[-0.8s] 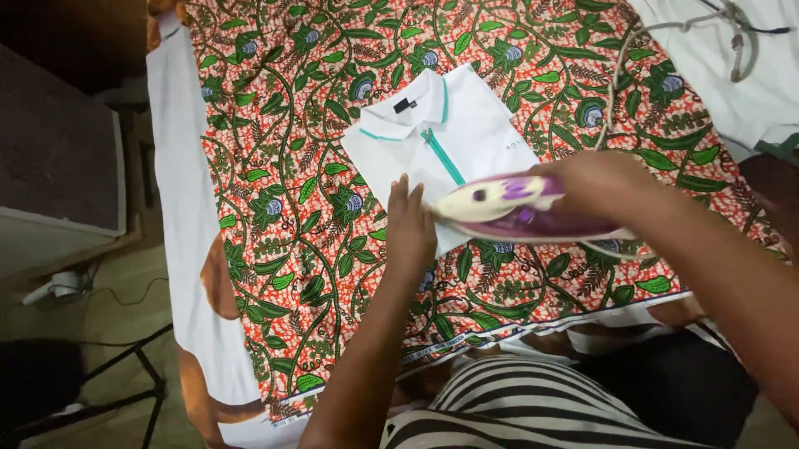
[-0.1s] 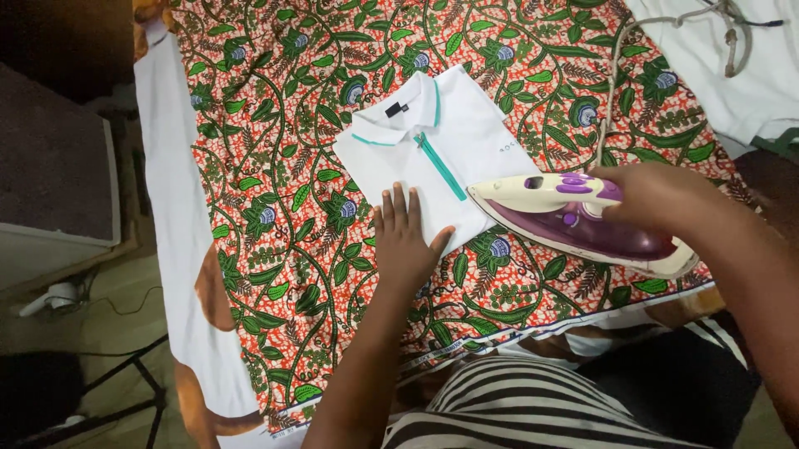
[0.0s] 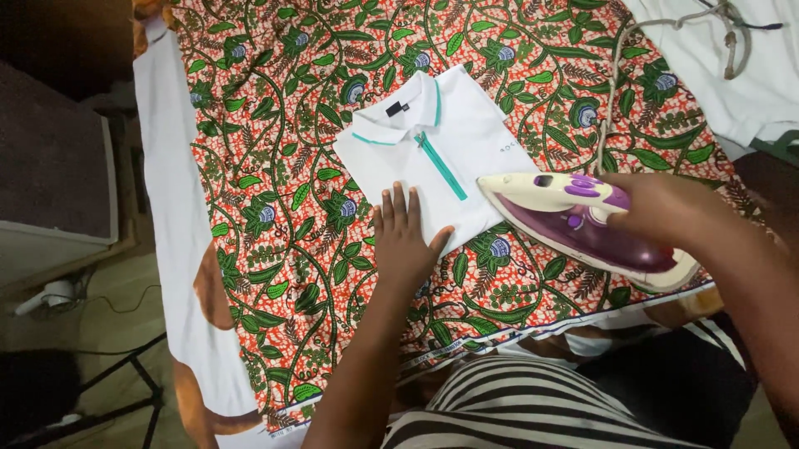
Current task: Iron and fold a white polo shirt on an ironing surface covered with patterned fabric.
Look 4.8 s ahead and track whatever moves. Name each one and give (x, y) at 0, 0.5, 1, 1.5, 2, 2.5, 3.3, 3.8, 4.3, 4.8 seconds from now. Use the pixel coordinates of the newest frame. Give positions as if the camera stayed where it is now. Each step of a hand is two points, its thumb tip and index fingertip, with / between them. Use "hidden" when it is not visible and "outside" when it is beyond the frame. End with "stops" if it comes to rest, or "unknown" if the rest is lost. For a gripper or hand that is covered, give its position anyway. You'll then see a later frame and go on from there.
purple and white steam iron: (589, 224) (569, 235) (510, 162) (461, 128) (475, 113) (404, 143) (426, 126) (489, 147) (597, 81) (595, 90)
left hand: (451, 228)/(408, 187) (475, 222)/(439, 182) (481, 226)/(450, 187) (429, 222)/(425, 188) (424, 220)/(425, 192) (401, 217)/(393, 194) (377, 137)/(357, 113) (377, 137)/(355, 113) (372, 175)/(345, 169) (393, 185)/(389, 183)
right hand: (612, 224)/(600, 178) (588, 240)/(585, 190) (503, 146)/(505, 134) (452, 101)/(455, 95) (449, 74)/(458, 53) (398, 124)/(393, 103) (422, 102)/(438, 80) (487, 115)/(489, 99) (575, 125)/(554, 96) (514, 138)/(531, 121)

